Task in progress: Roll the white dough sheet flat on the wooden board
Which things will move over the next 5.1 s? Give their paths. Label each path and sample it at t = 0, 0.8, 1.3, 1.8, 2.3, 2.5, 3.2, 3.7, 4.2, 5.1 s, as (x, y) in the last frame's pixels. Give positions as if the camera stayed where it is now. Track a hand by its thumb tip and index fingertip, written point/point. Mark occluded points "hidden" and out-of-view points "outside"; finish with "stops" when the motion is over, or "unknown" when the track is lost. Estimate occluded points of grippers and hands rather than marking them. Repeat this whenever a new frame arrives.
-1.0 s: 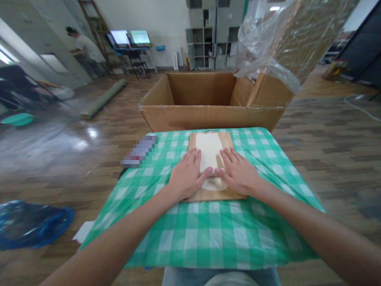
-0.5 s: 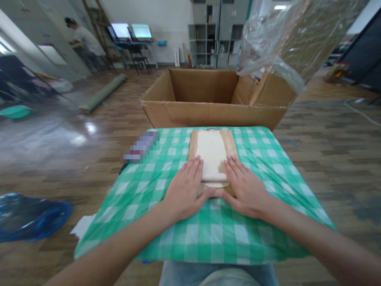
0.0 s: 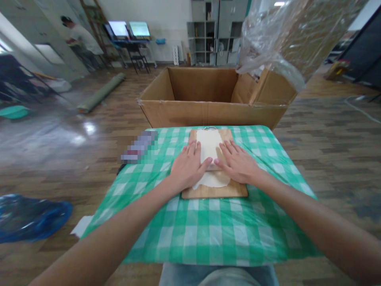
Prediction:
white rolling pin: (212, 167) (213, 160) (214, 185) (213, 172) (212, 173) (212, 175) (211, 162) (213, 173) (209, 154) (212, 166)
left hand: (210, 161)/(200, 145) (212, 150)/(200, 138) (216, 212)/(206, 174) (213, 175)/(205, 153) (210, 175)/(204, 153) (212, 190)/(205, 162) (209, 153)/(199, 138) (215, 189)/(206, 159) (206, 140)/(203, 135) (210, 163)/(203, 147)
right hand: (216, 162)/(221, 145) (214, 150)/(218, 140) (217, 214)/(223, 174) (217, 173)/(220, 153) (217, 174)/(220, 151) (218, 195)/(220, 161) (211, 155)/(219, 138) (218, 194)/(225, 160) (210, 144)/(215, 134) (215, 165)/(219, 148)

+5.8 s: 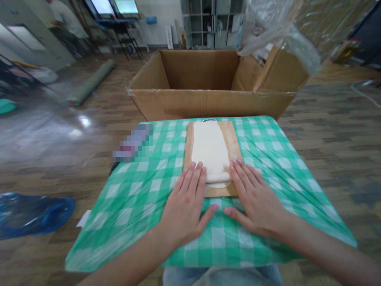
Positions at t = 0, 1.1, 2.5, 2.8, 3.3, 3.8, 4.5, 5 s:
white rolling pin: (217, 177) (208, 161) (214, 172) (214, 159) (210, 174) (206, 163) (208, 156) (211, 172)
left hand: (218, 205)/(208, 169) (201, 157)/(198, 142) (207, 184)/(202, 152) (208, 150)/(202, 138) (206, 193)/(195, 163) (201, 162)/(195, 145) (207, 142)/(195, 127) (208, 175)/(193, 152)
right hand: (223, 210)/(228, 166) (218, 157)/(222, 139) (223, 195)/(230, 161) (222, 160)/(230, 139) (221, 187)/(221, 154) (214, 161)/(219, 139) (212, 147)/(217, 131) (217, 181)/(219, 151)

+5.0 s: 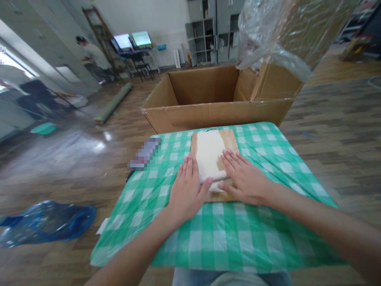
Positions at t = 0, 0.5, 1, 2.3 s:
white rolling pin: (213, 178) (213, 169) (217, 166) (211, 174)
left hand: (210, 180)/(197, 159) (212, 164)/(200, 144) (217, 157)/(209, 139) (210, 174)/(200, 155)
right hand: (218, 186)/(220, 157) (216, 163)/(224, 144) (223, 162)/(233, 144) (216, 171)/(219, 147)

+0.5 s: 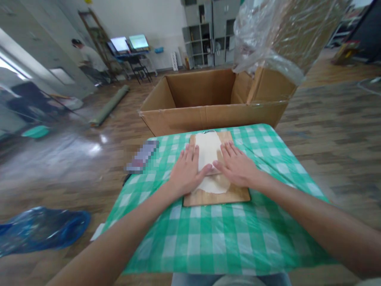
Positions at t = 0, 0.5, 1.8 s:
left hand: (210, 166)/(198, 146) (216, 159)/(207, 141) (209, 177)/(198, 157)
right hand: (214, 165)/(222, 147) (221, 164)/(231, 146) (214, 173)/(217, 149)

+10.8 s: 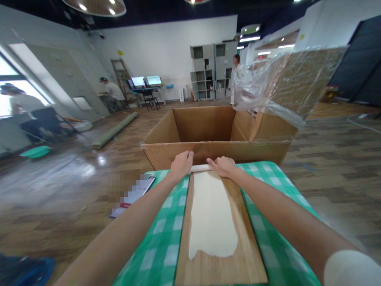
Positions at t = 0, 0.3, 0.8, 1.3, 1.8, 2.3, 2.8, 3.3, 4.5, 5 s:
white rolling pin: (201, 168) (204, 168) (218, 156) (215, 238) outside outside (209, 277) (211, 265) (211, 213) (207, 246)
white dough sheet: (212, 211) (212, 211) (212, 211) (212, 211) (212, 211) (210, 216) (209, 214) (210, 209) (213, 235) (212, 218)
left hand: (191, 153)/(192, 158) (190, 210)/(194, 199) (198, 250)/(202, 239) (199, 248)/(199, 230) (198, 251)/(199, 237) (198, 257)/(201, 241) (210, 259)/(212, 236) (209, 241)/(209, 242) (218, 222)/(218, 200) (216, 210)/(209, 185)
right hand: (209, 163)/(217, 170) (218, 169)/(219, 169) (228, 172)/(228, 171) (238, 254)/(232, 240) (236, 268)/(236, 250) (232, 269)/(239, 255) (238, 245)/(237, 241) (233, 255)/(230, 235) (238, 217)/(223, 201) (231, 219)/(220, 210)

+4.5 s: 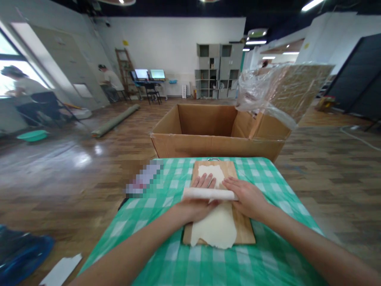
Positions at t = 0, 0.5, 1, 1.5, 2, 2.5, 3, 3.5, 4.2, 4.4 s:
white rolling pin: (211, 194) (207, 218) (222, 205) (215, 203) (227, 151) (222, 150) (221, 148) (223, 145) (213, 175) (213, 206)
white dough sheet: (213, 208) (213, 194) (213, 185) (213, 185) (211, 193) (211, 182) (213, 189) (214, 194) stops
left hand: (217, 201)/(217, 184) (215, 192)/(210, 172) (221, 204)/(219, 179) (206, 178)/(207, 169) (202, 169)/(201, 166) (207, 166)/(204, 167) (210, 164)/(206, 165) (208, 161)/(205, 162) (200, 158)/(201, 154) (201, 198)/(202, 186)
right hand: (234, 198)/(222, 185) (227, 199)/(219, 192) (231, 191)/(224, 193) (234, 186)/(227, 183) (221, 163)/(221, 165) (218, 162)/(218, 163) (217, 164)/(223, 166) (219, 160)/(222, 161) (223, 184)/(229, 186) (227, 213)/(231, 212)

